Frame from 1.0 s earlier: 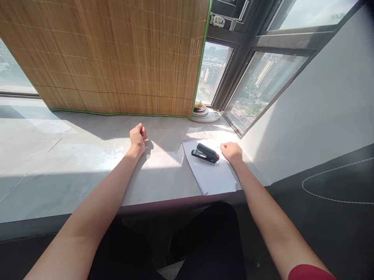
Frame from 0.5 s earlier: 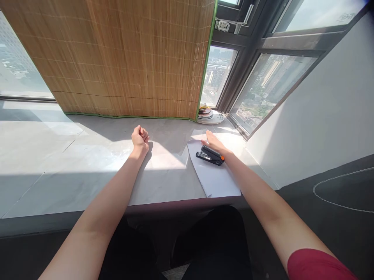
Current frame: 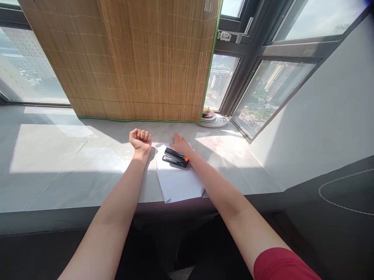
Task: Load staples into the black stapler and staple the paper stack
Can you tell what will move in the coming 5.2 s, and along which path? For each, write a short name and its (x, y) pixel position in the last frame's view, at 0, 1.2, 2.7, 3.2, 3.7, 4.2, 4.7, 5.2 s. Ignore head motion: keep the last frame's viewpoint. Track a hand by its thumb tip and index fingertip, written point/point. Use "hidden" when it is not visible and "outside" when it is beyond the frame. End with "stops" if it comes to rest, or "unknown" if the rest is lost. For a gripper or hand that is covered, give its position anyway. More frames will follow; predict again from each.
black stapler with orange button: (176, 158) (160, 161) (193, 155) (192, 156) (192, 156) (192, 157) (191, 158) (197, 149)
white paper stack: (178, 173) (197, 171) stops
left hand: (136, 129)/(135, 140) (133, 127)/(133, 138) (179, 160)/(182, 151) (176, 160)/(182, 151) (172, 160)/(181, 151) (172, 159)/(181, 151) (171, 159)/(180, 151) (174, 150)/(180, 144)
right hand: (171, 145)/(174, 136) (184, 140)/(185, 149) (196, 158)/(194, 152) (210, 147)/(206, 155) (208, 148)/(210, 159) (207, 150)/(211, 161) (201, 151)/(205, 158) (200, 153)/(199, 148)

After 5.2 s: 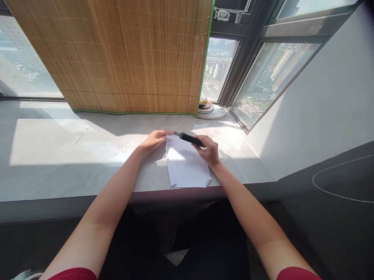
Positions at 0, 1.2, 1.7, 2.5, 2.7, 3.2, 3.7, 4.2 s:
black stapler with orange button: (192, 140) (186, 152) (185, 153) (185, 153) (185, 153) (189, 140) stops
strip of staples: (177, 134) (171, 133) hidden hidden hidden (209, 130) stops
strip of staples: hidden hidden hidden hidden (162, 134) (170, 131) (172, 140) (172, 139)
left hand: (168, 142)/(174, 135) (171, 134)/(175, 133) (173, 130)/(177, 138) (157, 132)/(159, 133) (161, 128)/(163, 129) (173, 132)/(171, 129) (180, 142)/(180, 141) (179, 142)/(179, 140)
right hand: (193, 144)/(192, 139) (187, 145)/(187, 143) (175, 134)/(170, 135) unknown

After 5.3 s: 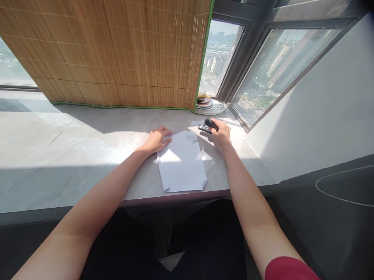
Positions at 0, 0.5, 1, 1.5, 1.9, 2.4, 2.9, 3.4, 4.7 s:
black stapler with orange button: (209, 126) (204, 135) (204, 134) (202, 134) (197, 137) stops
left hand: (170, 139)/(173, 135) (161, 133)/(163, 130) (162, 132)/(163, 130) (176, 142)/(178, 134) (186, 157)/(190, 145) stops
right hand: (210, 128)/(207, 122) (203, 135)/(200, 129) (203, 135)/(199, 130) (198, 134)/(194, 130) (193, 136)/(186, 131) (191, 136)/(184, 132) (191, 135)/(185, 130) (191, 137)/(184, 133) (191, 137)/(183, 134)

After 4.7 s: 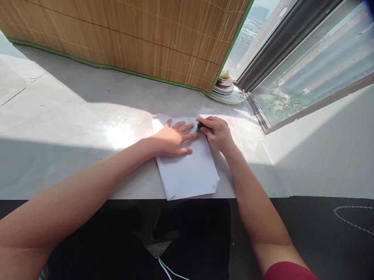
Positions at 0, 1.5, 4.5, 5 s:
black stapler with orange button: (203, 127) (216, 122) (208, 135) (130, 122)
white paper stack: (185, 157) (185, 157) (202, 154) (125, 144)
left hand: (191, 151)/(199, 136) (189, 150)/(195, 137) (115, 121)/(112, 107) (79, 131)/(83, 120)
right hand: (203, 127)/(193, 121) (214, 125)/(217, 123) (207, 123)/(202, 118) (133, 114)/(126, 104)

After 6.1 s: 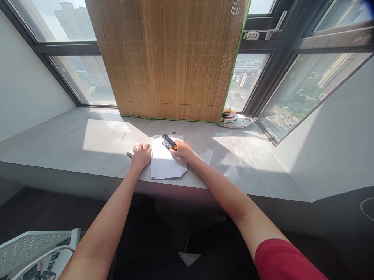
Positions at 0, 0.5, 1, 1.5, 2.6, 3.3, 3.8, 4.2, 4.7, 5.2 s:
black stapler with orange button: (169, 143) (208, 145) (204, 148) (205, 148) (204, 154) (202, 155) (200, 155) (203, 148) (204, 149) (201, 157)
white paper stack: (168, 158) (204, 159) (204, 162) (199, 165) stops
left hand: (149, 148)/(149, 145) (152, 149)/(149, 145) (155, 149)/(156, 146) (183, 162)/(185, 159) (183, 163)/(184, 159) (184, 163)/(183, 160) (184, 164)/(181, 158) (172, 145)/(176, 144) (178, 149)/(179, 144) (194, 145)/(191, 145)
right hand: (171, 150)/(174, 149) (208, 152)/(212, 152) (206, 152)/(210, 153) (208, 150)/(210, 151) (216, 146)/(224, 152) (211, 158)/(214, 155) (205, 161)/(206, 150) (205, 152)/(203, 147) (203, 153)/(203, 148) (201, 158)/(201, 149)

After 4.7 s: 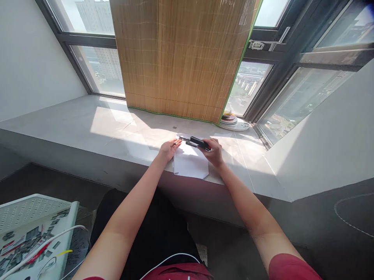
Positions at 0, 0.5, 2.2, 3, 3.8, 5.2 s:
black stapler with orange button: (199, 144) (196, 151) stops
strip of staples: (174, 128) (174, 128) (170, 135) (184, 147) (184, 148) hidden
strip of staples: (182, 138) (186, 138) hidden hidden hidden (220, 133)
left hand: (176, 141)/(177, 137) (189, 138)/(187, 138) (170, 135)/(172, 134) (184, 147)/(185, 149) (185, 149)/(185, 150) (188, 154)/(190, 143)

